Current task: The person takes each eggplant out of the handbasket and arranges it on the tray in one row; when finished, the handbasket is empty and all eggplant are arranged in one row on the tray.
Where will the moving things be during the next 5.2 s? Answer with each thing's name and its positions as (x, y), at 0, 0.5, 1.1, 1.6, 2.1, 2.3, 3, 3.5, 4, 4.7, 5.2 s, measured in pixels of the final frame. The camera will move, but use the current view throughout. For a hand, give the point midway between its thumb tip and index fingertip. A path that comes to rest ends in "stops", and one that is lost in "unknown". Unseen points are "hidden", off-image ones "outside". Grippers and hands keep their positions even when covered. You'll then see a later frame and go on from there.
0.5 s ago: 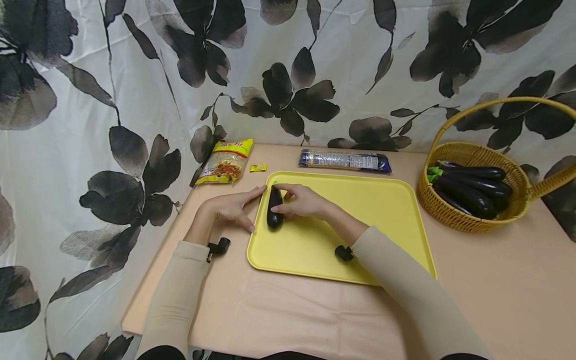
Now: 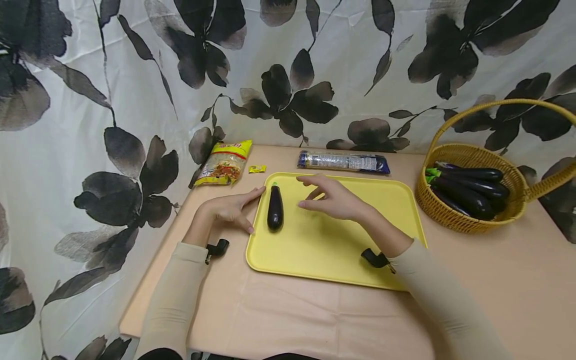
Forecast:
dark purple eggplant: (479, 186) (479, 186) (479, 186) (479, 186) (479, 186) (467, 184) (466, 178) (466, 181) (465, 174) (422, 183) (397, 185)
right hand: (296, 191) (350, 178) (401, 160) (441, 160) (453, 177) (452, 182) (454, 183) (463, 175) (459, 169) (421, 170) (394, 170)

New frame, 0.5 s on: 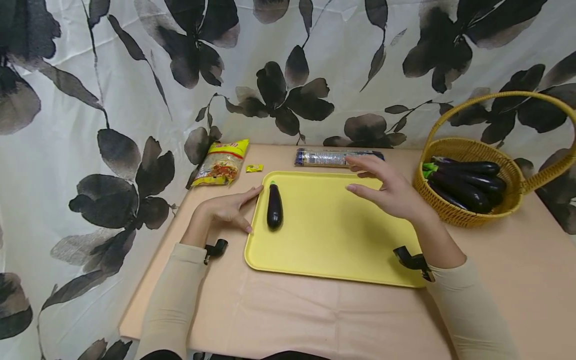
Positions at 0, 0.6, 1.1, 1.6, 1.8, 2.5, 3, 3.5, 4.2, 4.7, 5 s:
dark purple eggplant: (476, 181) (476, 181) (476, 181) (476, 181) (461, 177) (460, 172) (461, 175) (459, 168) (416, 178) (392, 180) (370, 182)
right hand: (346, 175) (397, 155) (437, 155) (449, 172) (449, 177) (451, 178) (459, 170) (455, 164) (417, 165) (390, 166) (371, 170)

